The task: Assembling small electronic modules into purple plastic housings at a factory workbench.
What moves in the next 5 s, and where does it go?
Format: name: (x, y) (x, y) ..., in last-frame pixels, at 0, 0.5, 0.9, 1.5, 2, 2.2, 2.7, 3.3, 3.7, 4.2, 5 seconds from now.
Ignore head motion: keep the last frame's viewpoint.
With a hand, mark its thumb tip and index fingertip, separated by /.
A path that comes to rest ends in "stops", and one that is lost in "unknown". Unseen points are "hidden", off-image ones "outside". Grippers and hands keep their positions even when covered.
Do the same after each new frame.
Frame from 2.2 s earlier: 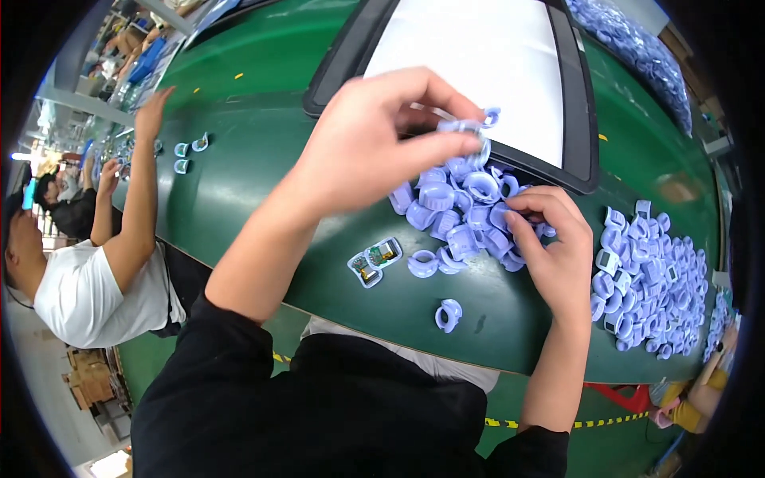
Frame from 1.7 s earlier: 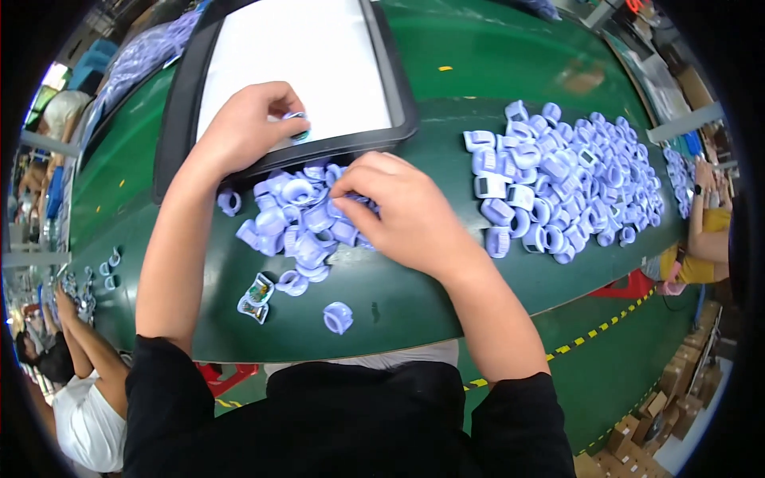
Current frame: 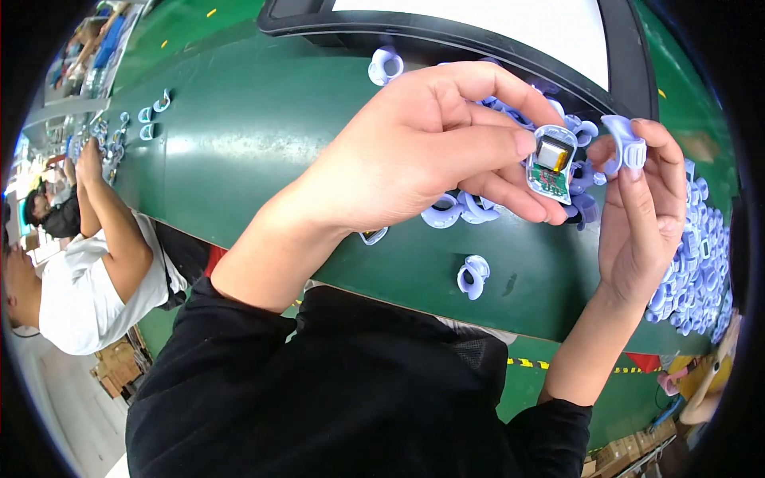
electronic module in pale case: (551, 164) (551, 162) (548, 165) (567, 170) (567, 189) (580, 176) (576, 172) (575, 178) (575, 164) (572, 168) (577, 171)
purple ring housing: (624, 146) (614, 148) (589, 165) (575, 167) (572, 187) (584, 174) (580, 172) (578, 175) (582, 163) (575, 168) (580, 171)
left hand: (528, 138)/(546, 128) (527, 129)/(549, 137) (528, 129)/(550, 137) (546, 146)/(580, 124) (559, 166)/(565, 138) (556, 178)/(555, 141) (549, 187)/(558, 141) (563, 184)/(575, 153) (552, 149)/(570, 140) (553, 149)/(565, 144) (560, 170)/(569, 160)
right hand: (631, 173)/(626, 116) (625, 164)/(620, 106) (601, 178)/(592, 117) (582, 179)/(590, 105) (591, 190)/(560, 127) (583, 186)/(560, 150) (578, 187)/(562, 156) (597, 167)/(570, 129) (624, 166)/(582, 104) (595, 162)/(572, 129) (597, 157)/(563, 122)

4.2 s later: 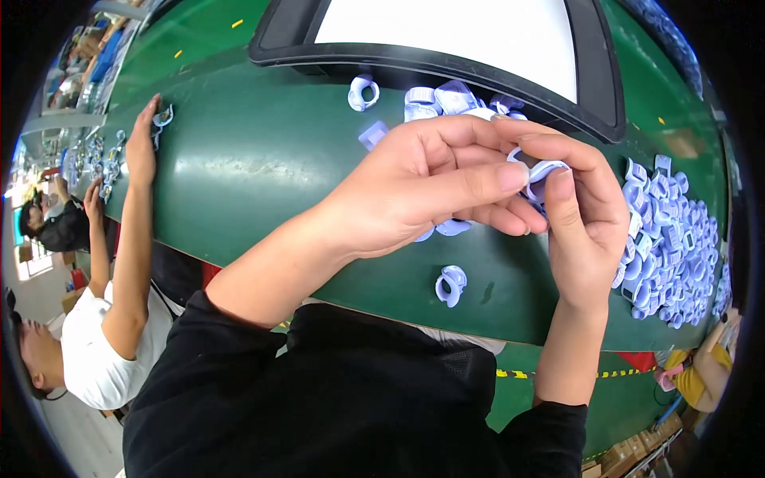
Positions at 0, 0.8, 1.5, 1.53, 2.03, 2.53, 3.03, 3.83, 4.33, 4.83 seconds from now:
electronic module in pale case: (538, 179) (545, 182) (581, 177) (597, 175) hidden hidden hidden hidden hidden hidden
electronic module in pale case: hidden hidden hidden hidden (367, 215) (371, 202) (375, 202) (507, 178) (524, 189) (531, 190)
purple ring housing: (541, 179) (548, 181) (575, 179) (591, 176) hidden hidden hidden hidden hidden hidden
purple ring housing: hidden hidden hidden hidden hidden (474, 191) (467, 194) (585, 152) (584, 163) (570, 181)
left hand: (517, 163)/(533, 158) (525, 182)/(539, 172) (515, 173)/(535, 191) (510, 166)/(531, 180) (353, 207)/(355, 178) (350, 219)/(352, 189) (373, 196)/(385, 163) (515, 171)/(539, 160) stops
right hand: (559, 171)/(538, 143) (562, 166)/(531, 137) (550, 191)/(573, 143) (565, 174)/(589, 136) (674, 201)/(677, 202) (616, 170)/(624, 153) (482, 205)/(486, 178) (589, 160)/(581, 113) (622, 218)/(610, 152) (568, 212)/(581, 133)

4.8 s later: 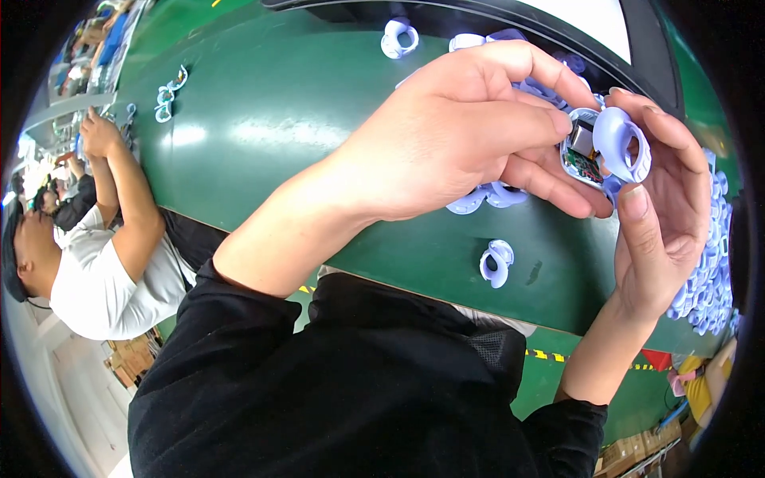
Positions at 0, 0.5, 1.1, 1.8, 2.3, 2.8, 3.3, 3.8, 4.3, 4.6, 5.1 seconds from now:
electronic module in pale case: (583, 148) (578, 144) (598, 129) (601, 152) (592, 153) (604, 142) (604, 150) (623, 119) (618, 138) (614, 151) (635, 141)
purple ring housing: (622, 145) (591, 141) (607, 126) (613, 150) (597, 150) (608, 141) (608, 149) (616, 128) (616, 141) (617, 150) (632, 141)
left hand: (565, 122)/(586, 114) (570, 117)/(581, 111) (580, 106)/(612, 85) (610, 133)/(603, 105) (592, 175)/(597, 126) (590, 158)/(599, 124) (596, 147)/(598, 137) (577, 95)/(589, 121) (598, 177)/(603, 148) (610, 157)/(607, 171) (596, 166)/(603, 182)
right hand: (624, 179)/(634, 92) (593, 184)/(613, 116) (612, 174)/(637, 86) (636, 178)/(625, 78) (613, 151)/(592, 122) (624, 151)/(591, 99) (627, 154)/(597, 89) (635, 130)/(619, 83) (627, 170)/(585, 121) (645, 150)/(602, 92) (649, 143)/(642, 99)

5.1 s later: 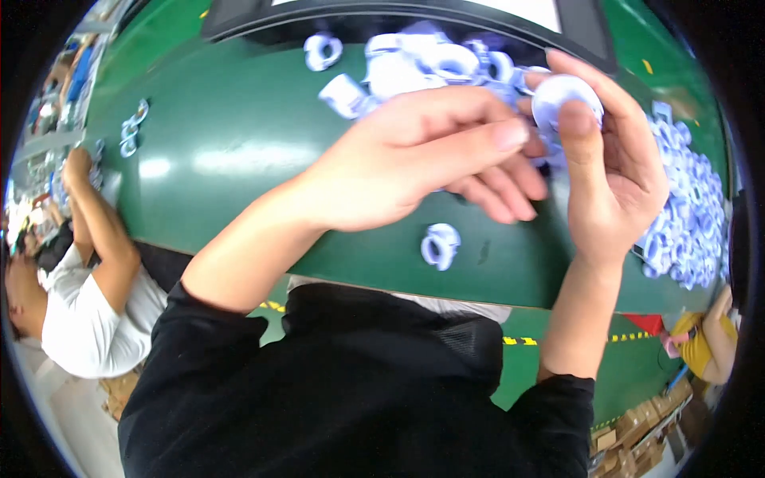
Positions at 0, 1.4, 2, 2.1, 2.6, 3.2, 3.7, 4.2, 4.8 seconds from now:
electronic module in pale case: hidden (314, 200) (388, 152) (474, 128) (484, 112) (485, 110) (497, 125) (498, 112) (514, 134)
purple ring housing: hidden (453, 137) (499, 92) (536, 79) (570, 99) (573, 87) (526, 118) (514, 106) (520, 131)
left hand: (520, 132)/(540, 151) (309, 187)/(309, 153) (377, 127)/(388, 91) (442, 95)/(453, 63) (482, 109)/(501, 92) (472, 93)/(496, 89) (482, 101)/(508, 99) (492, 85)/(521, 78) (517, 116)/(521, 113)
right hand: (579, 100)/(568, 60) (492, 149)/(488, 128) (497, 112)/(507, 93) (537, 97)/(554, 79) (553, 111)/(576, 92) (590, 107)/(581, 71) (549, 126)/(543, 84) (566, 117)/(547, 81) (571, 133)/(536, 76)

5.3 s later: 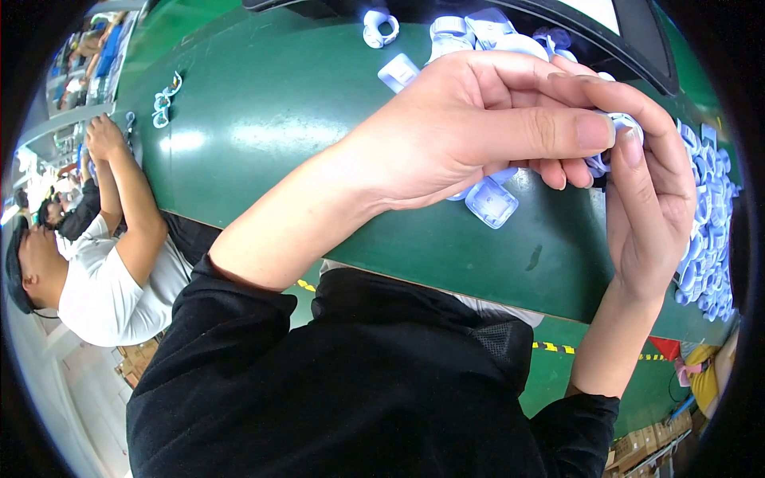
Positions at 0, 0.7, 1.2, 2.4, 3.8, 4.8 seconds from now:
electronic module in pale case: (612, 137) (618, 138) (609, 141) (604, 141) (615, 137) (620, 109)
purple ring housing: (617, 135) (621, 138) (610, 140) (608, 144) (622, 129) (623, 113)
left hand: (598, 139)/(609, 124) (600, 143)/(606, 124) (600, 156)/(607, 134) (594, 154)/(608, 123) (592, 158)/(584, 135) (540, 172)/(552, 129)
right hand: (631, 141)/(600, 85) (643, 142)/(601, 81) (629, 130)/(607, 87) (642, 131)/(604, 100) (668, 139)/(619, 75) (651, 120)/(628, 83)

